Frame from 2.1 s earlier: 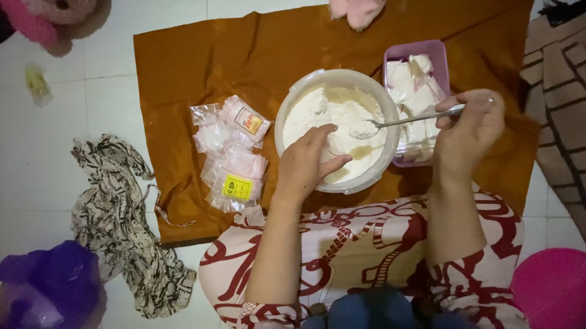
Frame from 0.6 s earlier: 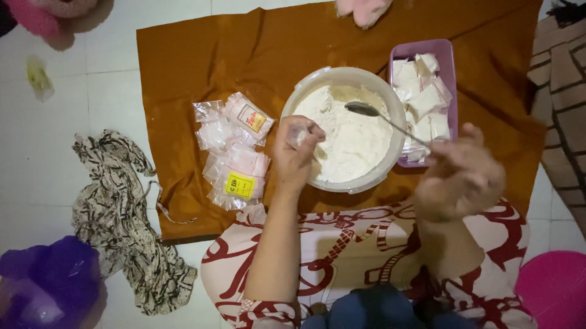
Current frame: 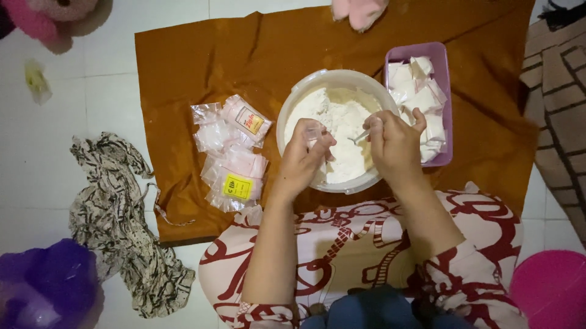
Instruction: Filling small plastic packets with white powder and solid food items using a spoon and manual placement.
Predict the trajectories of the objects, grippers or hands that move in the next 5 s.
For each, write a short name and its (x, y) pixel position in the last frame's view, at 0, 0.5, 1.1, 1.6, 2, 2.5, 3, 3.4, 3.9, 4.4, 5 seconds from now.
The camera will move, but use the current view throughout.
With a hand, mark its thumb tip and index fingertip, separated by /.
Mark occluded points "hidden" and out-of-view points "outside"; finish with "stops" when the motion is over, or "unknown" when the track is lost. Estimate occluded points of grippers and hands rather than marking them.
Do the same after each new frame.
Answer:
metal spoon: (361, 137) (376, 126) (392, 118) (399, 119) (415, 118) (377, 139) (357, 160) (394, 122) (383, 119) (361, 141) (390, 120)
small clear plastic packet: (312, 135) (304, 134) (322, 136) (327, 137) (334, 142) (337, 143) (324, 140) (323, 142) (300, 139) (308, 135) (314, 134)
left hand: (328, 134)/(322, 132) (322, 135)/(311, 123) (342, 143)/(323, 125) (345, 147)/(326, 127) (350, 151)/(333, 130) (355, 154)/(338, 132) (344, 146)/(326, 130) (341, 141)/(332, 136) (311, 136)/(305, 131) (325, 131)/(313, 126) (335, 134)/(317, 126)
right hand: (377, 118)/(367, 126) (432, 105)/(410, 112) (457, 98)/(435, 104) (466, 98)/(443, 103) (496, 99)/(470, 106) (436, 137)/(411, 135) (396, 193)/(383, 189) (467, 158)/(446, 136) (439, 129)/(420, 124) (379, 119)/(370, 126) (445, 102)/(426, 105)

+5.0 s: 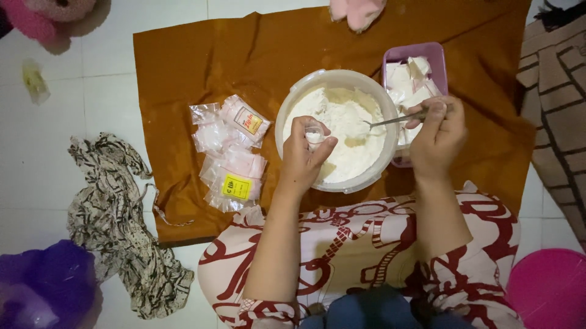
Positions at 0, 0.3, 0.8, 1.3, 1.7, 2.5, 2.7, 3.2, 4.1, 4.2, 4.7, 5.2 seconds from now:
metal spoon: (389, 122) (391, 120) (395, 121) (413, 122) (398, 133) (391, 122) (381, 118) (364, 135) (391, 119) (391, 118) (404, 116) (403, 129)
small clear plastic packet: (314, 135) (315, 136) (318, 136) (335, 143) (338, 144) (321, 138) (319, 137) (299, 141) (282, 135) (282, 135) (323, 138) (336, 142)
left hand: (334, 136)/(316, 127) (335, 135)/(317, 128) (337, 138)/(318, 130) (351, 153)/(337, 139) (351, 153)/(336, 138) (342, 139)/(323, 130) (339, 138)/(320, 129) (317, 131)/(304, 133) (287, 126)/(279, 126) (291, 126)/(282, 125) (341, 143)/(322, 132) (348, 150)/(331, 134)
right hand: (443, 103)/(425, 106) (448, 102)/(430, 106) (455, 99)/(438, 103) (490, 105)/(471, 108) (468, 123)/(450, 128) (403, 153)/(394, 148) (411, 116)/(395, 118) (388, 116)/(378, 126) (446, 102)/(428, 106) (449, 101)/(433, 103) (467, 100)/(452, 100) (477, 119)/(460, 120)

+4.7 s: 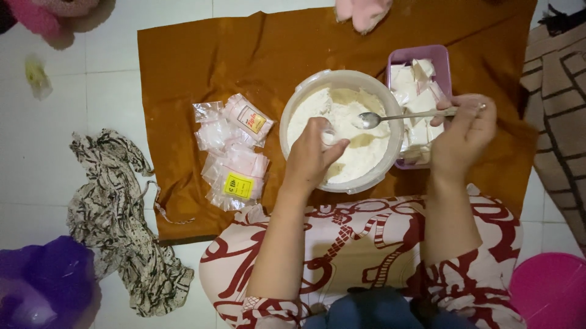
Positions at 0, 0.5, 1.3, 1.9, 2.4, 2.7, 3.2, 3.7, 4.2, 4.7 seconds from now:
metal spoon: (409, 116) (409, 129) (380, 150) (363, 136) (393, 121) (400, 120) (422, 120) (372, 155) (397, 139) (376, 117)
small clear plastic packet: (328, 137) (340, 141) (328, 137) (312, 138) (311, 136) (319, 137) (337, 141) (337, 143) (322, 135) (291, 128)
left hand: (346, 142)/(327, 131) (353, 150)/(336, 133) (347, 141)/(330, 127) (330, 134)/(314, 130) (334, 133)/(318, 129) (342, 138)/(321, 130) (354, 150)/(337, 136) (354, 148)/(339, 132) (342, 138)/(328, 127) (307, 121)/(300, 122)
right hand: (472, 102)/(458, 102) (485, 120)/(467, 121) (484, 175)/(435, 198) (378, 119)/(371, 128) (450, 104)/(433, 107) (459, 100)/(440, 105) (502, 104)/(483, 107) (415, 179)/(398, 174) (470, 145)/(451, 134) (397, 112)/(386, 118)

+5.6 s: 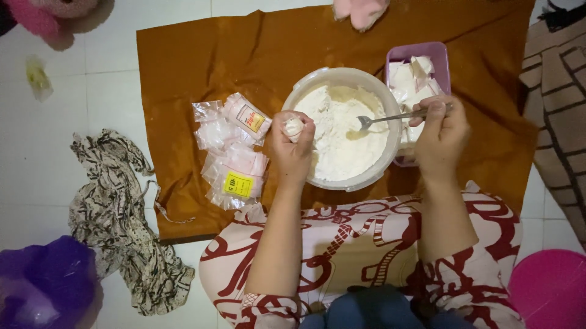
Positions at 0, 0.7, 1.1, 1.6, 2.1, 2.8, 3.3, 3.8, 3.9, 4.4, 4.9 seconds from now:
metal spoon: (394, 117) (423, 119) (385, 142) (396, 127) (370, 119) (377, 117) stops
small clear plastic packet: (293, 128) (335, 139) (335, 141) (327, 136) (326, 132) (337, 136) (350, 135) (346, 134) (350, 132) (349, 135) (343, 135)
left hand: (308, 120)/(303, 123) (350, 147)/(335, 135) (350, 151)/(337, 136) (345, 138)/(328, 132) (346, 136)/(325, 124) (352, 144)/(335, 128) (339, 129)/(342, 129) (336, 126)/(339, 129) (337, 128)/(340, 131) (335, 127)/(337, 131) (332, 125)/(336, 128)
right hand: (445, 101)/(426, 107) (503, 101)/(480, 110) (436, 140)/(413, 144) (443, 191)/(448, 174) (374, 119)/(382, 107) (354, 137)/(354, 138) (367, 128)/(365, 130) (358, 132)/(356, 135) (368, 132)/(364, 135) (366, 132)/(363, 136) (359, 130)/(359, 134)

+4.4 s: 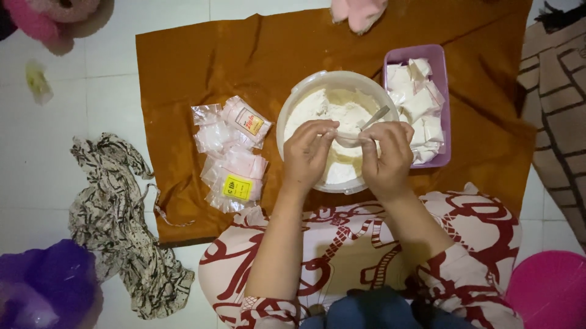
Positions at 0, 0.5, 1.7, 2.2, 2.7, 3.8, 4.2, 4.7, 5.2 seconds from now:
left hand: (333, 131)/(336, 134) (330, 128)/(334, 131) (333, 131)/(336, 133) (334, 132)/(332, 117) (333, 138)/(319, 133) (336, 138)/(325, 140) (329, 135)/(319, 138) (323, 133)/(321, 137) (324, 141)/(322, 149)
right hand: (364, 136)/(361, 140) (357, 133)/(357, 137) (349, 141)/(353, 142) (353, 137)/(356, 141) (348, 140)/(351, 141) (347, 140)/(348, 140) (347, 137)/(351, 135) (347, 133)/(351, 131) (349, 142)/(353, 141)

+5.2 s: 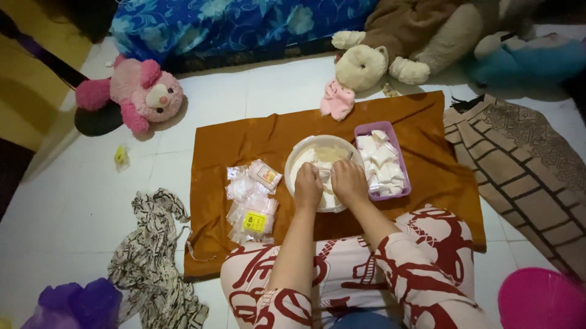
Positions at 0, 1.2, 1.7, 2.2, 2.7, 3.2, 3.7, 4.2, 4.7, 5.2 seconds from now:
small clear plastic packet: (324, 168) (324, 174) (324, 173) (326, 181) (326, 179) (323, 172) (325, 176) (323, 173) stops
left hand: (314, 169)/(313, 174) (313, 172)/(314, 176) (313, 171)/(313, 175) (320, 179)/(320, 178) (320, 177)/(319, 175) (313, 171)/(314, 174) (319, 175)/(319, 175) (317, 173)/(317, 174) (313, 168)/(314, 171) (313, 166)/(314, 171)

